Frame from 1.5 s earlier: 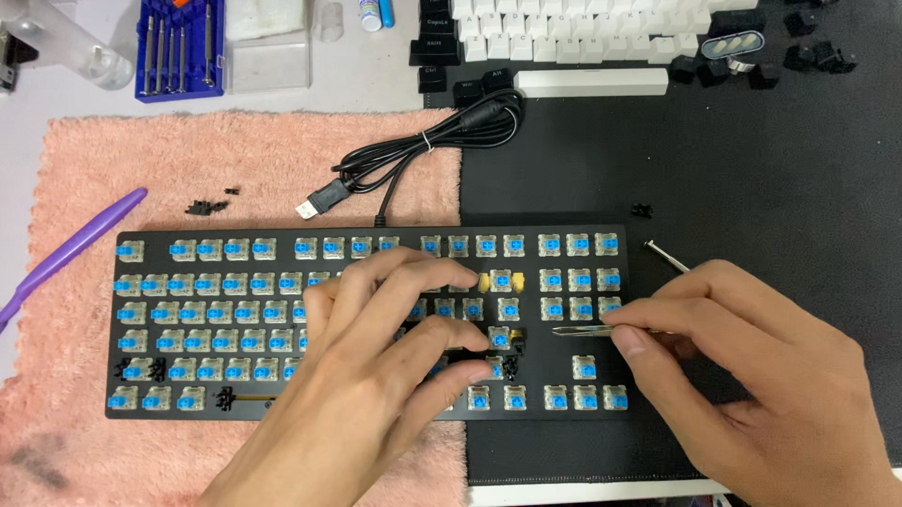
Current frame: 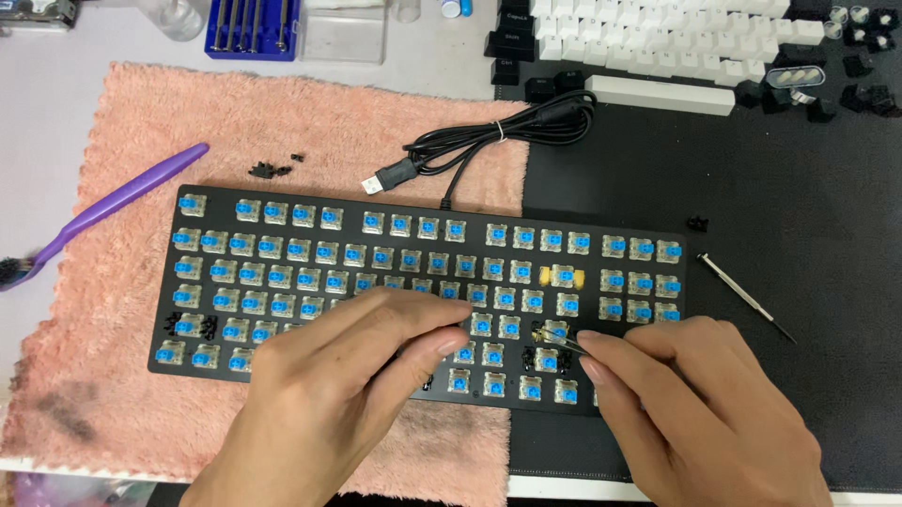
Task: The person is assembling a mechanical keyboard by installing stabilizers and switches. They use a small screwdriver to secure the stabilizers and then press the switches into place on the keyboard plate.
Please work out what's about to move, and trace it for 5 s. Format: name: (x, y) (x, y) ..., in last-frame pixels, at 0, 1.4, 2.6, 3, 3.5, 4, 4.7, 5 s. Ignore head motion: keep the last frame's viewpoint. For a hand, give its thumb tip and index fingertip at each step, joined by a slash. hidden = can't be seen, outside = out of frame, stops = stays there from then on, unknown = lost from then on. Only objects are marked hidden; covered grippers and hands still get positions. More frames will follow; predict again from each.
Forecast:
gold metal tweezers: (581, 349) (600, 345) (662, 472) (705, 426) outside hidden hidden hidden
small black stabilizer piece: hidden hidden (571, 479) (535, 443) (581, 458) (597, 460) (582, 443) (573, 457)
left hand: (460, 350)/(467, 313) (481, 354)/(501, 313) (534, 504)/(568, 434) (505, 472)/(559, 398) (562, 491)/(597, 408) (571, 473)/(602, 405) (566, 463)/(582, 414) (555, 473)/(577, 418)
right hand: (596, 368)/(590, 335) (608, 349)/(607, 341) (707, 487)/(674, 465) (730, 445)/(707, 412) outside/(658, 476) (618, 481)/(651, 491) (605, 467)/(614, 458) (603, 495)/(609, 487)

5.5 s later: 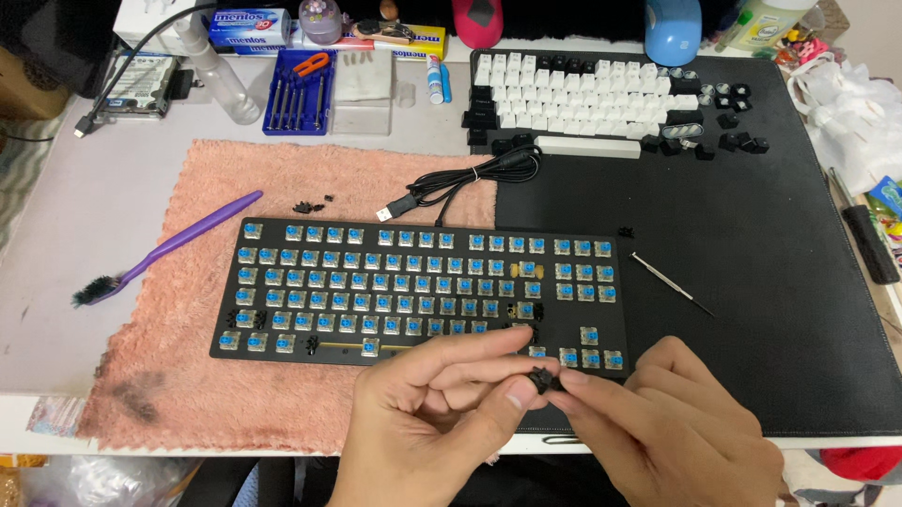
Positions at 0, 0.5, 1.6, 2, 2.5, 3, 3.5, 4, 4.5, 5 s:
gold metal tweezers: hidden (578, 472) (590, 448) (599, 442) (605, 457) (595, 457) (579, 328) (633, 300) (664, 284) (551, 306)
small black stabilizer piece: (543, 380) (545, 376) (538, 341) (559, 342) (551, 346) (543, 346) (482, 304) (500, 288) (468, 279) (503, 291)
left hand: (528, 393)/(530, 332) (532, 395)/(533, 356) (531, 349)/(535, 327) (553, 354)/(544, 315) (547, 358)/(543, 338) (534, 347)/(526, 343) (477, 306)/(466, 306) (491, 287)/(474, 284) (476, 290)/(472, 286) (486, 302)/(483, 282)
right hand: (555, 389)/(573, 376) (570, 393)/(554, 356) (557, 377)/(557, 332) (570, 361)/(563, 334) (567, 368)/(557, 352) (560, 369)/(552, 358) (588, 338)/(576, 324) (651, 320)/(644, 287) (671, 271)/(661, 279) (561, 327)/(535, 291)

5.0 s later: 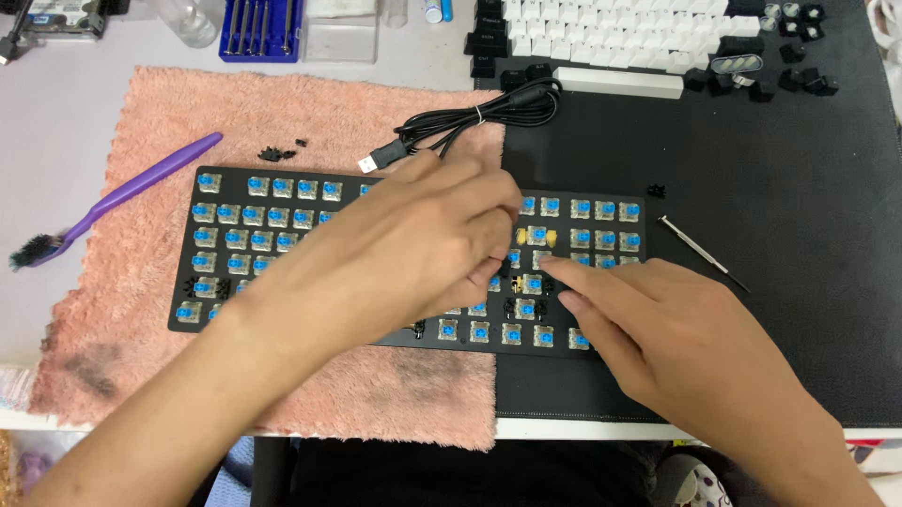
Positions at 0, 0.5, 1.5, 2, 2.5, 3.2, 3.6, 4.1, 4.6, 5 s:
gold metal tweezers: (561, 286) (569, 295) (578, 299) (581, 303) (581, 302) (580, 303) (577, 301) (574, 300) (590, 293) (582, 294)
small black stabilizer piece: (505, 268) (512, 268) (527, 269) hidden hidden hidden (526, 286) stops
left hand: (483, 279)/(480, 258) (513, 254)/(492, 282) (511, 253)/(495, 279) (528, 265)/(510, 283) (525, 263)/(500, 299) (501, 279)/(512, 287) (500, 282)/(513, 283) (494, 305)/(533, 267) (507, 281)/(503, 293) (518, 258)/(524, 267)
right hand: (572, 311)/(543, 266) (574, 306)/(547, 271) (574, 309)/(557, 281) (577, 309)/(560, 286) (576, 309)/(562, 283) (574, 312)/(554, 286) (573, 310)/(550, 279) (571, 312)/(547, 277) (582, 297)/(562, 277) (575, 301)/(562, 277)

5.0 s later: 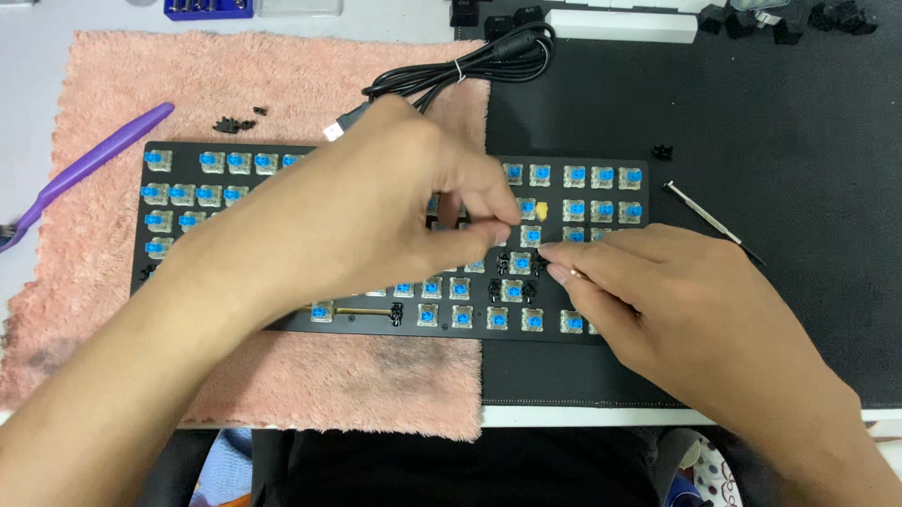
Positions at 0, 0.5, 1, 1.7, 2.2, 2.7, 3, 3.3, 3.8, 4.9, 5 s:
gold metal tweezers: (575, 272) (567, 292) (563, 292) (558, 290) (547, 287) (539, 283) (538, 281) (575, 264) (586, 256) (577, 217) (587, 226)
small black stabilizer piece: (503, 263) (499, 266) (494, 266) (485, 266) (489, 269) (490, 269) (491, 270) (490, 271) (490, 269) stops
left hand: (499, 235)/(506, 246) (494, 261)/(491, 264) (489, 238)/(474, 238) (482, 258)/(518, 231) (469, 267)/(558, 162) (482, 262)/(569, 123) (481, 260)/(565, 114) (490, 265)/(561, 103) (483, 267)/(553, 155) (496, 264)/(529, 188) (499, 265)/(514, 242)
right hand: (567, 279)/(553, 253) (570, 294)/(554, 264) (558, 290)/(551, 270) (558, 299)/(543, 270) (529, 283)/(517, 268) (528, 285)/(532, 286) (529, 286)/(554, 295) (528, 291)/(517, 285) (529, 275)/(568, 289) (530, 269)/(555, 263) (532, 269)/(557, 264)

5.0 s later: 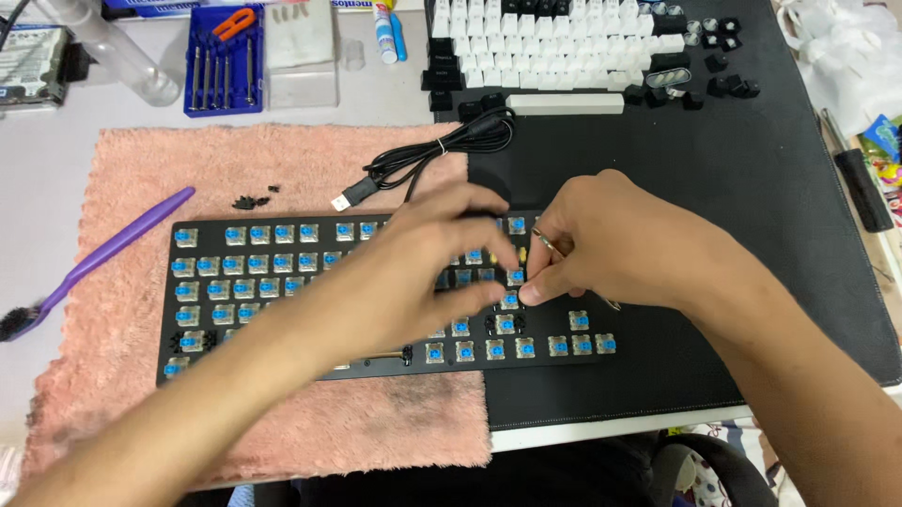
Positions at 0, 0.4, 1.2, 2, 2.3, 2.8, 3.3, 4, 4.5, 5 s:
gold metal tweezers: (567, 262) (615, 292) (687, 232) (670, 214) stops
small silver screwdriver: (612, 248) (612, 248) (612, 248) (768, 264) (632, 309) (560, 333) (543, 297) (557, 291) (575, 292) (580, 305)
left hand: (502, 299)/(511, 280) (516, 377)/(522, 291) (524, 371)/(539, 281) (525, 367)/(534, 284) (524, 364)/(532, 283) (517, 366)/(526, 284) (513, 367)/(517, 278) (520, 360)/(520, 273) (521, 358)/(518, 274) (522, 366)/(519, 275)
right hand: (526, 301)/(546, 295) (543, 267)/(601, 297) (680, 236)/(688, 247) (657, 287)/(651, 273) (605, 320)/(590, 309) (541, 341)/(547, 329) (550, 308)/(538, 303) (551, 302)/(545, 303) (569, 296)/(558, 297) (554, 310)/(541, 308)

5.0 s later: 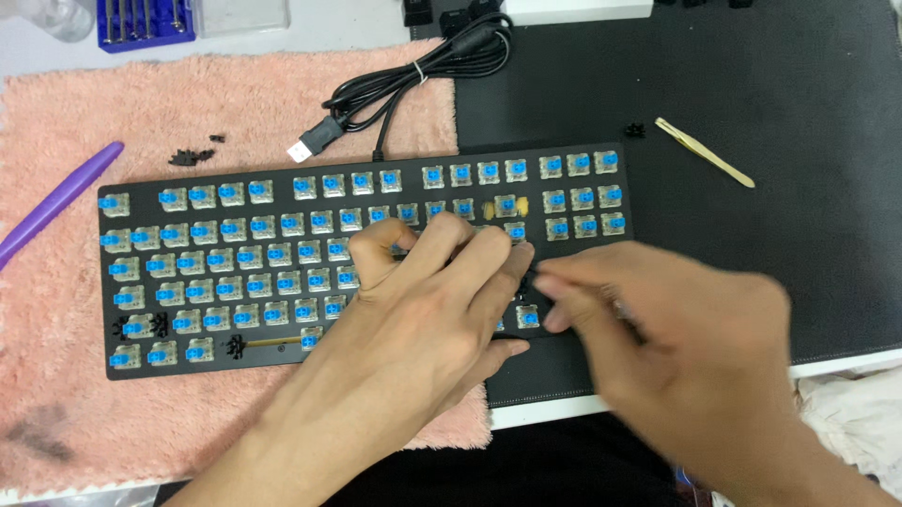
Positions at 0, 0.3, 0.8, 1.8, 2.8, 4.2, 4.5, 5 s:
small silver screwdriver: (592, 293) (588, 258) (585, 286) (534, 286) (557, 274) (622, 252) (635, 261) (652, 275)
left hand: (520, 348)/(514, 242) (518, 344)/(509, 241) (519, 357)/(523, 242) (508, 374)/(485, 278) (510, 346)/(523, 258) (534, 332)/(516, 252) (529, 343)/(532, 251) (533, 337)/(523, 245)
right hand: (557, 288)/(541, 286) (560, 264)/(555, 279) (566, 288)/(551, 285) (512, 299)/(502, 292) (531, 285)/(516, 282) (607, 255)/(589, 253) (621, 267)/(602, 258) (627, 276)/(610, 267)

